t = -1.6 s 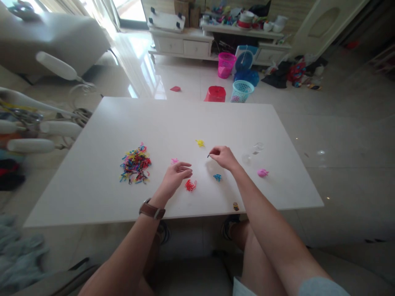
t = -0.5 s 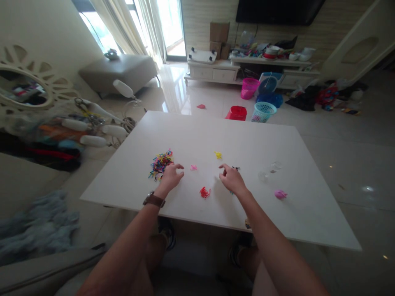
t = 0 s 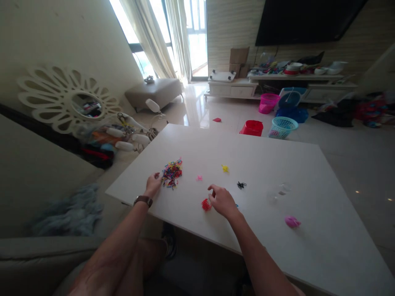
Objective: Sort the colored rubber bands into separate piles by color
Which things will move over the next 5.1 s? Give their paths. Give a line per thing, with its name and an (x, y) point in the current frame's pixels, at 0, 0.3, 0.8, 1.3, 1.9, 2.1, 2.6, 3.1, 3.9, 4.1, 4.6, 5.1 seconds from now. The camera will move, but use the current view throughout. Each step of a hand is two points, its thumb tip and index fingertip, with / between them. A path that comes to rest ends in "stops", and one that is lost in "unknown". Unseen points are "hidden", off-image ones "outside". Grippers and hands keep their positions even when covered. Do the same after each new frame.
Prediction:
pink rubber band: hidden hidden (164, 171) (162, 173) (171, 191) (189, 220) (219, 244) (207, 200) (198, 178) (198, 179) hidden hidden
left hand: (162, 177)/(160, 174) (162, 176)/(160, 172) (167, 171)/(164, 173) (163, 174)/(161, 175) (171, 188)/(171, 188) (188, 217)/(189, 212) (221, 243)/(216, 234) (209, 203)/(210, 199) (199, 177)/(198, 175) (198, 176)/(197, 175) (202, 178)/(200, 177) (214, 201)/(212, 200)
right hand: (212, 195)/(208, 192) (213, 200)/(209, 196) (220, 205)/(214, 205) (246, 225)/(239, 220) (245, 278)/(238, 269) (231, 273)/(227, 263) (222, 245)/(220, 241) (211, 201)/(210, 204) (227, 206)/(223, 200) (227, 207)/(223, 202) (219, 206)/(214, 204) (211, 203)/(209, 205)

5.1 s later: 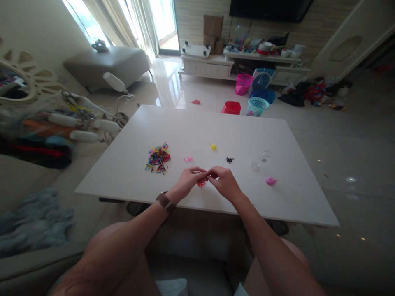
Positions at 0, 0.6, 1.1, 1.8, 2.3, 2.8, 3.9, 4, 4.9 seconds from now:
blue rubber band: (207, 175) (231, 172) (229, 173) hidden hidden hidden hidden hidden hidden
left hand: (210, 174)/(207, 174) (187, 168)/(187, 162) (185, 166)/(188, 161) (157, 171)/(160, 169) (160, 171)/(162, 172) (160, 173)/(162, 173) (165, 170)/(165, 169) (166, 170)/(166, 170) (162, 166)/(163, 166)
right hand: (207, 176)/(206, 178) (233, 173)/(229, 172) (231, 173)/(228, 173) (219, 173)/(218, 174) (217, 175)/(216, 176) (217, 177)/(217, 178) (216, 180)/(216, 181) stops

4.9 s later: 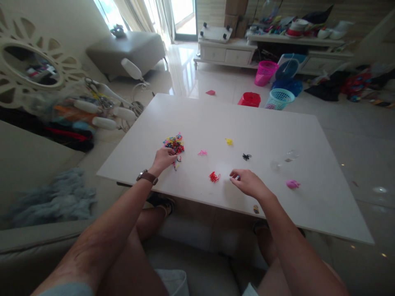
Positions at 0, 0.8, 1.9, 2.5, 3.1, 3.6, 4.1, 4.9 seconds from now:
black rubber band: hidden hidden hidden hidden (210, 166) (211, 171) (229, 164) (254, 158)
left hand: (176, 157)/(177, 157) (215, 173)/(214, 173) (212, 166)/(210, 168) (210, 168)/(207, 168) (212, 168)/(212, 171) (213, 172)/(211, 171) (208, 171)/(209, 171) (197, 170)/(199, 174)
right hand: (231, 178)/(230, 179) (214, 172)/(213, 172) (222, 166)/(223, 169) (218, 177)/(216, 178) (217, 177)/(214, 177) (213, 174)/(211, 172) (231, 165)/(231, 166) (255, 155)/(256, 155)

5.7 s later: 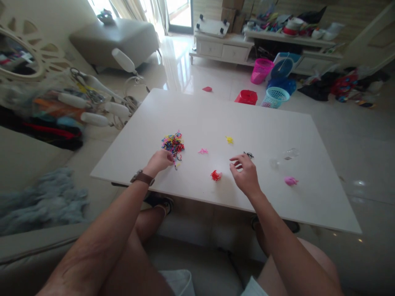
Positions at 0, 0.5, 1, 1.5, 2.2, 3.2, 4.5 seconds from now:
yellow rubber band: (177, 167) (177, 167) (206, 172) (214, 169) (215, 168) (217, 168) (232, 138)
left hand: (172, 164)/(172, 163) (175, 168)/(176, 168) (205, 172)/(205, 172) (213, 173)/(213, 169) (214, 171)/(213, 167) (213, 168)/(215, 170) (205, 163)/(205, 163)
right hand: (232, 164)/(229, 162) (233, 166)/(231, 166) (216, 174)/(215, 172) (217, 172)/(214, 171) (220, 170)/(218, 171) (221, 169)/(219, 172) (230, 139)/(232, 138)

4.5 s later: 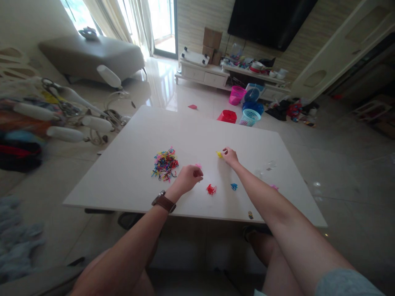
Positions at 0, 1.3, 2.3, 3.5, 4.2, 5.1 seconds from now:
left hand: (202, 178)/(202, 178) (179, 163)/(181, 162) (166, 178)/(166, 178) (217, 181)/(217, 179) (209, 183)/(213, 178) (218, 180)/(216, 182)
right hand: (221, 154)/(222, 153) (244, 166)/(244, 165) (239, 178)/(237, 179) (219, 184)/(219, 183) (222, 181)/(221, 181) (220, 183)/(219, 184)

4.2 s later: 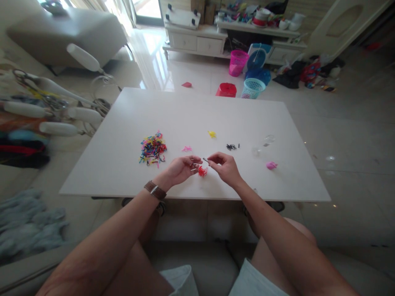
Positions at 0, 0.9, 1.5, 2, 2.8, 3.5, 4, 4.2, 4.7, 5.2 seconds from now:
black rubber band: (206, 160) (204, 163) (204, 163) (206, 159) (238, 146) (230, 145) hidden hidden hidden hidden
black rubber band: hidden hidden hidden hidden hidden hidden (187, 156) (189, 157) (231, 140) (229, 145)
red rubber band: (191, 166) hidden hidden hidden (188, 161) (184, 159) (183, 159) (183, 158) (181, 158) (181, 156)
left hand: (194, 165)/(198, 159) (203, 161)/(202, 163) (205, 162)/(201, 168) (202, 160)/(199, 164) (194, 154)/(197, 155) (189, 150)/(193, 152) (185, 148)/(191, 147) (188, 152)/(191, 149) (184, 151)/(191, 148) (176, 143)/(190, 144)
right hand: (207, 162)/(207, 162) (205, 164)/(205, 165) (206, 165)/(206, 163) (209, 161)/(212, 157) (239, 144)/(239, 145) (229, 146)/(229, 146) (215, 142)/(216, 141) (191, 158)/(190, 156) (227, 141)/(231, 143) (226, 141)/(229, 144)

